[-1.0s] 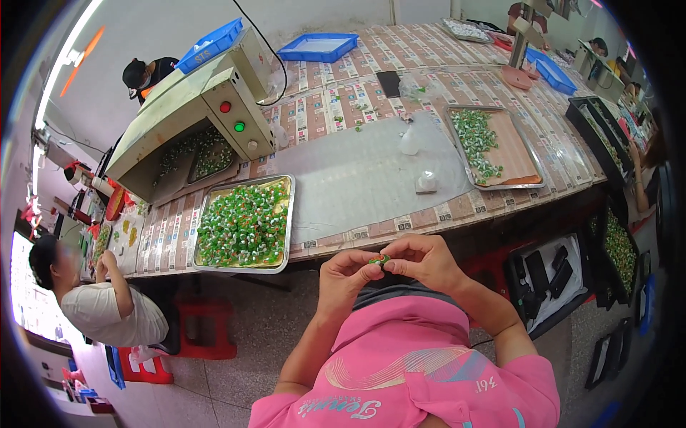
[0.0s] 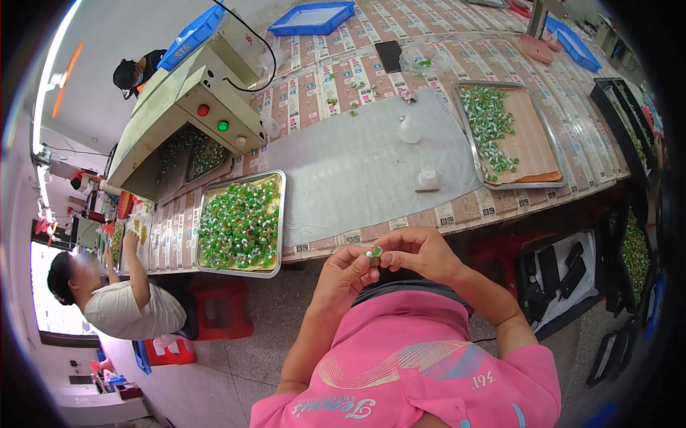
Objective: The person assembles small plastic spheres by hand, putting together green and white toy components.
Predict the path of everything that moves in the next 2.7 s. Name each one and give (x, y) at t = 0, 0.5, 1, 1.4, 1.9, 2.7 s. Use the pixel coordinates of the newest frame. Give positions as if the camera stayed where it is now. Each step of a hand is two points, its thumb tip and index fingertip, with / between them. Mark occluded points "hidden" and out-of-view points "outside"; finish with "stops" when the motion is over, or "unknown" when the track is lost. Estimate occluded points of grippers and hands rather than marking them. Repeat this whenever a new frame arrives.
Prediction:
small green and white plastic toy sphere: (375, 253) (403, 241) (422, 234) (405, 229) (331, 220) hidden
left hand: (364, 256)/(369, 254) (387, 238)/(402, 245) (422, 238)/(418, 228) (407, 237)/(403, 224) (332, 231)/(323, 219) (223, 235)/(207, 227)
right hand: (386, 258)/(375, 245) (415, 238)/(407, 238) (433, 236)/(429, 223) (418, 230)/(415, 220) (346, 225)/(341, 211) (330, 258)/(327, 255)

